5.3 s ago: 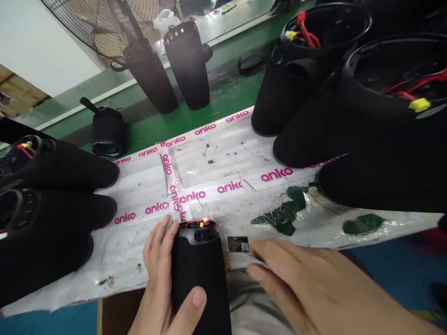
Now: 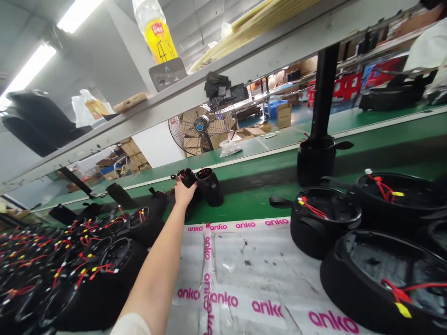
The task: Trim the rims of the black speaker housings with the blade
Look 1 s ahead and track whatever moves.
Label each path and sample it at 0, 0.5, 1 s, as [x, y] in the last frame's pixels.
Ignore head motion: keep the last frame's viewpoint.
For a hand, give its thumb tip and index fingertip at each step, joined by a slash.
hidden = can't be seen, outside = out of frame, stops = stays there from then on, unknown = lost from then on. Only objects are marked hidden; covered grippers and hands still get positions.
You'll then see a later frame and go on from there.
black speaker housing: [186, 184] [178, 239] outside
left hand: [191, 180]/[185, 177] [171, 232]/[149, 202] outside

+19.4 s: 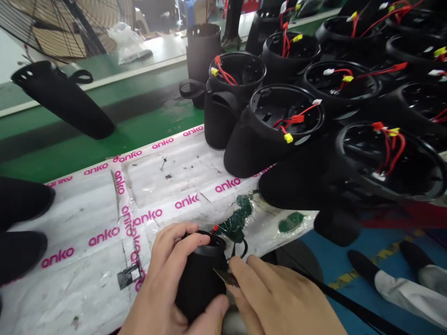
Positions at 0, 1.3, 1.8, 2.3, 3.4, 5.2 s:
black speaker housing: [202, 279] [205, 278] [206, 269] [206, 267] [201, 268] [209, 268]
blue-handled utility knife: [232, 279] hidden hidden [225, 261] [227, 268] hidden
left hand: [200, 282]/[209, 243] [206, 286]/[212, 240] [214, 265]/[217, 248] [211, 262]/[217, 245] [201, 271]/[212, 239] [219, 257]/[219, 244]

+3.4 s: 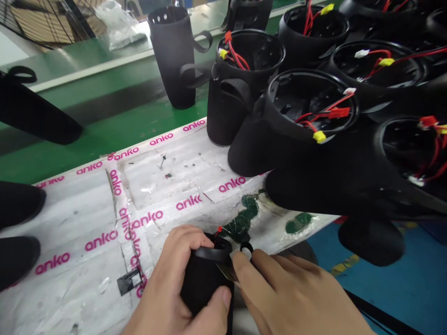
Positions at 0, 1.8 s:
left hand: [206, 281]/[219, 248] [226, 266]/[226, 252]
right hand: [262, 280]/[233, 262] [260, 263]/[256, 273]

